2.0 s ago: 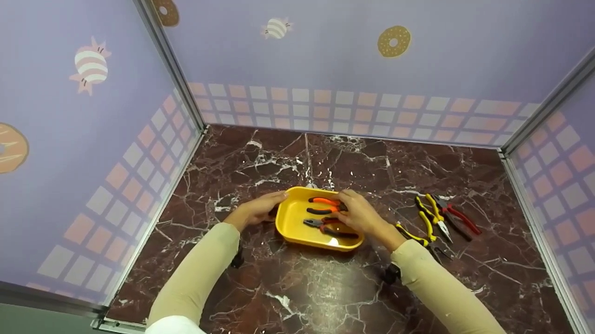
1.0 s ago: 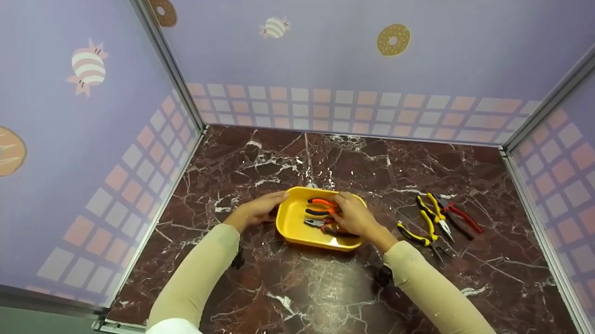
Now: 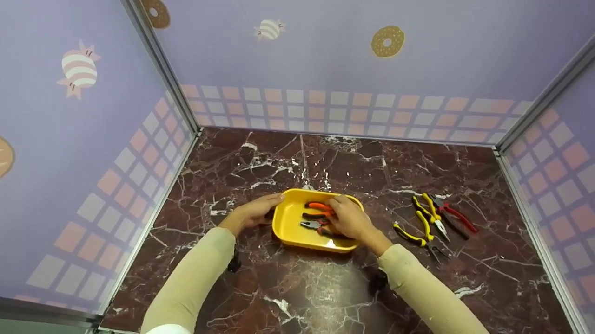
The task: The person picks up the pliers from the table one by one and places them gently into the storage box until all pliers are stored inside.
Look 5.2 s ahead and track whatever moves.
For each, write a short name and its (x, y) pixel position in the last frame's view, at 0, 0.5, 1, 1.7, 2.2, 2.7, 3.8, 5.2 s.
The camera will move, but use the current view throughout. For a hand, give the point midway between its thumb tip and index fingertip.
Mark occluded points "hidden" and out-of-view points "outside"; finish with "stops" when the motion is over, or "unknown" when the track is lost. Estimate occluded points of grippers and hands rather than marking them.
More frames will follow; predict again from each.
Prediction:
right hand: (323, 208) (323, 206) (323, 208) (325, 209) (326, 210) (324, 210) (348, 205) (378, 203)

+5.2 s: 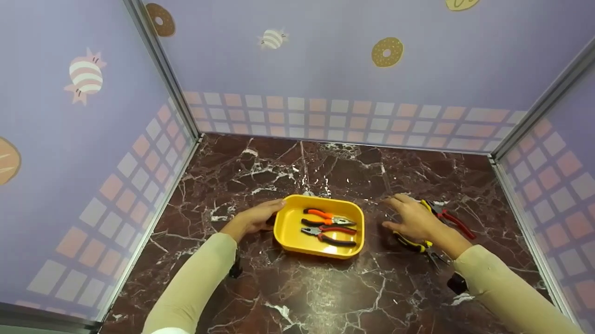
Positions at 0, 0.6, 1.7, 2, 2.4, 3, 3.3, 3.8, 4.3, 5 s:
yellow and black combination pliers: (421, 245) (421, 245) (421, 245) (421, 245) (421, 245) (416, 238) (414, 237) (412, 237) (410, 235) (403, 221)
right hand: (378, 209) (390, 213) (407, 223) (409, 226) (411, 228) (406, 229) (407, 229) (406, 233) (406, 234) (394, 220)

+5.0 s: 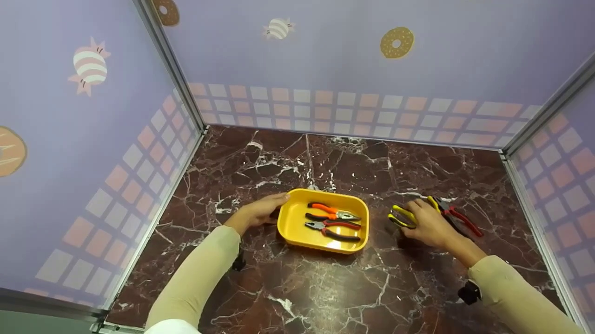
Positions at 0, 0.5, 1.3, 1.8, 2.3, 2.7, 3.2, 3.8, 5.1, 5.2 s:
yellow and black combination pliers: (409, 220) (402, 212) (389, 209) (378, 207) (369, 210) (362, 211) (353, 213) (341, 216) (328, 226) (327, 227)
right hand: (400, 216) (390, 208) (374, 204) (363, 203) (354, 207) (348, 207) (339, 209) (328, 213) (315, 223) (314, 224)

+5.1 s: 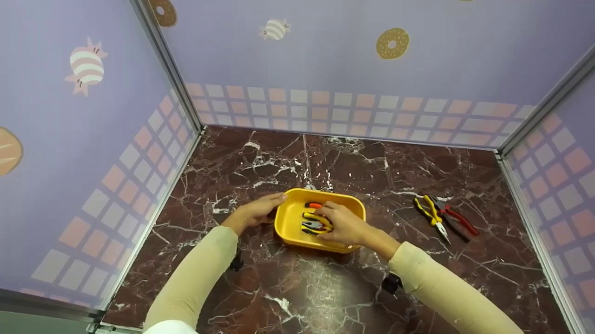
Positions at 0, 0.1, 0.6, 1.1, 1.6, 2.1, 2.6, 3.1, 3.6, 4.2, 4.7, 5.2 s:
right hand: (312, 222) (311, 223) (310, 227) (310, 228) (312, 228) (315, 225) (326, 223) (343, 216) (359, 211) (375, 209) (388, 206) (403, 206)

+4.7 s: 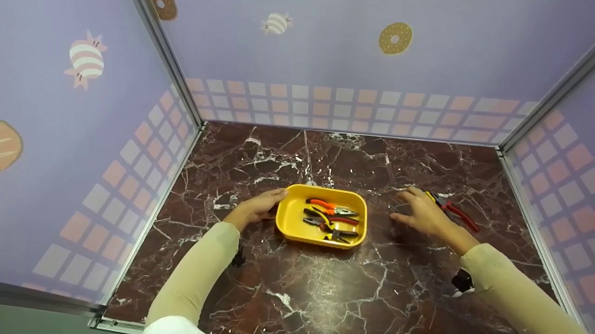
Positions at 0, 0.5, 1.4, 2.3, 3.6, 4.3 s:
yellow and black needle-nose pliers: (431, 198) (431, 198) (429, 207) (430, 205) (424, 206) (418, 201)
right hand: (390, 202) (405, 202) (423, 203) (426, 206) (424, 210) (418, 205)

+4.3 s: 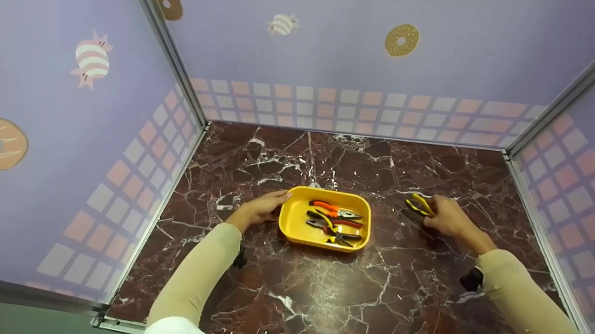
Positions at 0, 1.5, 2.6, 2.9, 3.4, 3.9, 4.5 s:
yellow and black needle-nose pliers: (424, 208) (382, 199) (354, 204) (350, 204) (342, 205) (334, 209) (328, 212)
right hand: (423, 209) (379, 197) (350, 202) (344, 202) (338, 204) (329, 206) (326, 209)

